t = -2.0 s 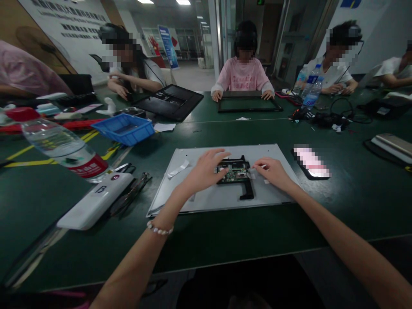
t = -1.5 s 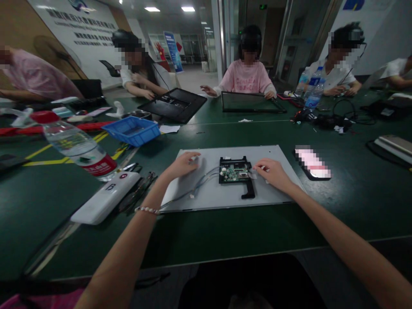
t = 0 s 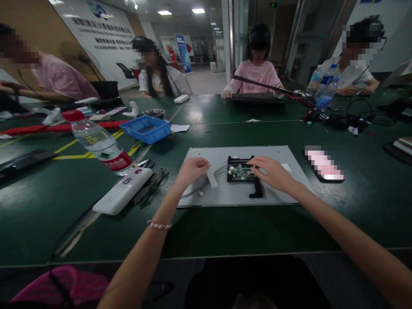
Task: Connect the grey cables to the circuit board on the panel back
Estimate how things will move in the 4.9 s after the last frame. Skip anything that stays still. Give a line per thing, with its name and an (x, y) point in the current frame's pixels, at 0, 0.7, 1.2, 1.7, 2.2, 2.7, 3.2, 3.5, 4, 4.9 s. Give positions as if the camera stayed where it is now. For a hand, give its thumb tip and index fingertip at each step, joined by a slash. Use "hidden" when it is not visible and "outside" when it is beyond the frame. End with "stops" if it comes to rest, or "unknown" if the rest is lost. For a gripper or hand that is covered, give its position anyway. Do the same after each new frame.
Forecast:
small white tape piece: (260, 174) (260, 176) (260, 176) (260, 176) (260, 176) (260, 174) (261, 176) (272, 170) hidden hidden
left hand: (211, 167)/(210, 168) (209, 170)/(210, 172) (210, 170)/(213, 167) (214, 176)/(208, 177) (216, 182)/(208, 177) (210, 170)/(208, 164) (218, 184)/(219, 175) (212, 176)/(216, 176) (201, 164)/(208, 164) (223, 180)/(226, 164)
right hand: (253, 171)/(245, 166) (218, 190)/(217, 192) (213, 197)/(211, 194) (216, 195)/(214, 196) (218, 207)/(216, 207) (264, 170)/(258, 168) (264, 175)/(261, 173) (276, 168)/(273, 167) (251, 159)/(245, 153) (240, 153)/(237, 154)

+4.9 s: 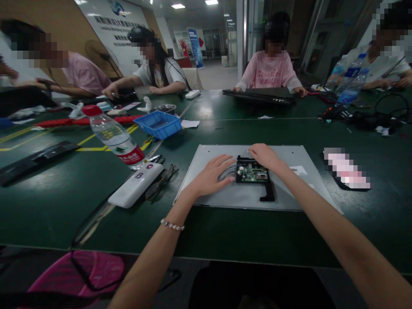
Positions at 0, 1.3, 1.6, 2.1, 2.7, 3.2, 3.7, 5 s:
small white tape piece: hidden (250, 151) (250, 151) (250, 151) (248, 152) hidden hidden (275, 169)
left hand: (233, 179)/(237, 162) (235, 185)/(245, 171) (243, 180)/(246, 167) (251, 173)/(245, 153) (250, 173)/(243, 154) unknown
right hand: (251, 151)/(248, 152) (276, 170)/(271, 162) (277, 168)/(272, 161) (277, 165)/(275, 155) (251, 153)/(251, 153) (248, 159)/(246, 160) (247, 159)/(245, 160) (280, 168)/(277, 167)

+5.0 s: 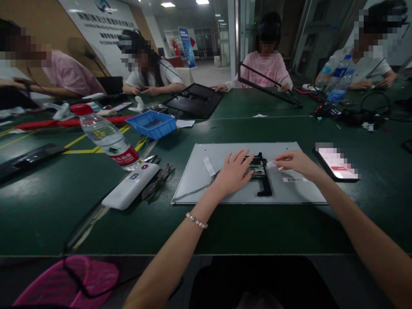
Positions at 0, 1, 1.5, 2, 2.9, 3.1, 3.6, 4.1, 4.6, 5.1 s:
long white tape strip: (209, 166) (209, 166) (209, 166) (211, 168) (219, 169) (223, 175) (222, 175) (222, 176) (221, 178) (221, 180)
small white tape piece: (271, 164) (268, 171) (269, 171) (271, 170) (270, 169) (269, 173) stops
left hand: (253, 172)/(255, 157) (263, 180)/(267, 172) (264, 181)/(269, 170) (211, 156)/(211, 146) (215, 165)/(217, 165) (216, 167)/(218, 165) (220, 162)/(224, 162) (222, 176)/(223, 171) (217, 175)/(217, 168) (217, 172)/(215, 168)
right hand: (276, 163)/(273, 163) (270, 172)/(269, 171) (270, 170)/(269, 170) (274, 163)/(269, 164) (270, 165)/(265, 166) (268, 162)/(262, 161) (234, 182)/(228, 184) (228, 184)/(226, 185) (225, 218)/(223, 195) (228, 221)/(224, 199)

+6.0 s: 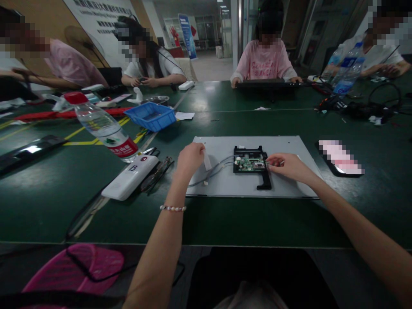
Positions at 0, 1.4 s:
left hand: (202, 154)/(206, 152) (244, 171)/(247, 161)
right hand: (270, 167)/(267, 164) (248, 140)/(246, 142)

